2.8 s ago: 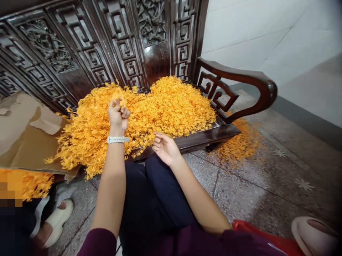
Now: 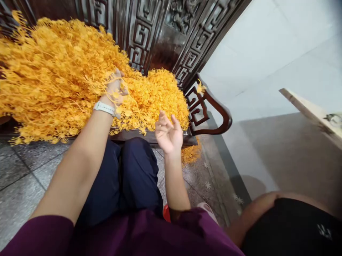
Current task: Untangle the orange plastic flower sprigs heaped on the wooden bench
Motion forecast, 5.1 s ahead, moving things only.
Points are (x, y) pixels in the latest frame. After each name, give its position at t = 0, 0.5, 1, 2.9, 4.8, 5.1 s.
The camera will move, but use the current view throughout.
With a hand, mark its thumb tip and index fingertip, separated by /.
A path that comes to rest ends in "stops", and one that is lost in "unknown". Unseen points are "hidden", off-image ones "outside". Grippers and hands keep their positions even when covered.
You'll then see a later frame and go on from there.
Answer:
orange plastic flower sprig: (115, 92) (128, 113) (113, 87) (115, 87) (139, 102) (154, 108)
right hand: (173, 118)/(162, 120) (145, 129)/(142, 133) (126, 249)/(130, 247) unknown

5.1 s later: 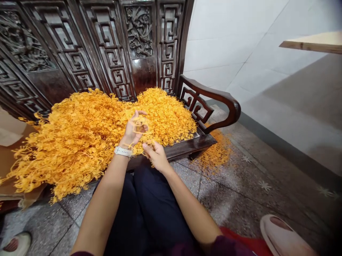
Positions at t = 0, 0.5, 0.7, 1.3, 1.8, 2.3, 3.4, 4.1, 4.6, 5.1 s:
orange plastic flower sprig: (142, 134) (159, 158) (170, 153) (185, 181) (172, 210) (161, 204) (163, 166) (160, 166) (149, 156) (151, 163)
left hand: (139, 108)/(144, 114) (147, 110)/(152, 118) (168, 131)/(167, 139) (169, 125)/(163, 122) unknown
right hand: (143, 144)/(145, 146) (169, 157)/(167, 161) (182, 151)/(179, 154) (189, 181)/(189, 197) (184, 205)/(181, 219) (173, 200)/(172, 213) (179, 190)/(181, 194) (177, 209)/(183, 209) (193, 251)/(186, 244) (176, 131)/(166, 139)

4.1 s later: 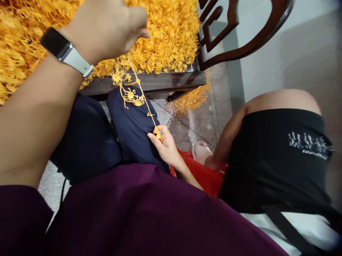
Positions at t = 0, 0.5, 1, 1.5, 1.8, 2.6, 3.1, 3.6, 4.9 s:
orange plastic flower sprig: (136, 89) (121, 74) (124, 84) (126, 71) (121, 48) (114, 69) hidden hidden (145, 41)
left hand: (142, 26)/(131, 21) outside (127, 1)/(120, 16) outside/(110, 3) outside outside unknown
right hand: (150, 135)/(155, 136) (162, 166)/(157, 161) outside (130, 92)/(133, 96) (145, 90)/(147, 95) (136, 126)/(148, 142) (113, 199)/(119, 191) unknown

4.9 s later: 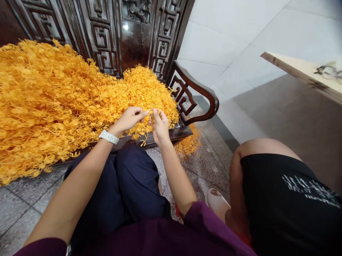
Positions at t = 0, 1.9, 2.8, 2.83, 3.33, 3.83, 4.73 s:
orange plastic flower sprig: (145, 127) (119, 111) (138, 124) (139, 124) (105, 110) (118, 112) (133, 126)
left hand: (150, 112)/(142, 121) (122, 100)/(123, 105) (139, 102)/(133, 110) (138, 101)/(132, 110) (103, 97)/(97, 102) (118, 98)/(117, 104) (140, 102)/(139, 110)

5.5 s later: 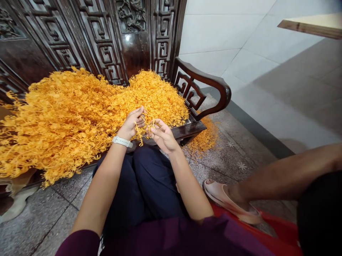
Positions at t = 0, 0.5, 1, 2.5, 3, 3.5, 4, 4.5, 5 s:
orange plastic flower sprig: (145, 127) (143, 129) (118, 116) (143, 122) (142, 122) (141, 122) (139, 121) (141, 127) (132, 125)
left hand: (146, 105)/(146, 113) (138, 101)/(138, 112) (115, 104)/(113, 109) (142, 124)/(139, 122) unknown
right hand: (151, 129)/(152, 123) (158, 128)/(158, 128) (148, 211)/(144, 206) (156, 113)/(159, 118) unknown

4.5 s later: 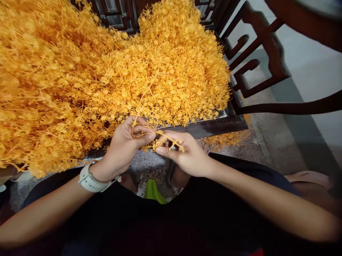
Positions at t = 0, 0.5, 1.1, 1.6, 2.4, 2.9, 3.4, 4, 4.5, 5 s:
orange plastic flower sprig: (152, 135) (135, 129) (124, 95) (137, 106) (118, 107) hidden outside (131, 148) (142, 139) (119, 133)
left hand: (160, 134)/(145, 127) (139, 125)/(121, 117) (140, 101)/(119, 94) (153, 126)/(139, 95) (153, 126)/(137, 104) outside unknown
right hand: (154, 149)/(160, 153) (160, 194)/(161, 203) (174, 112)/(165, 112) unknown

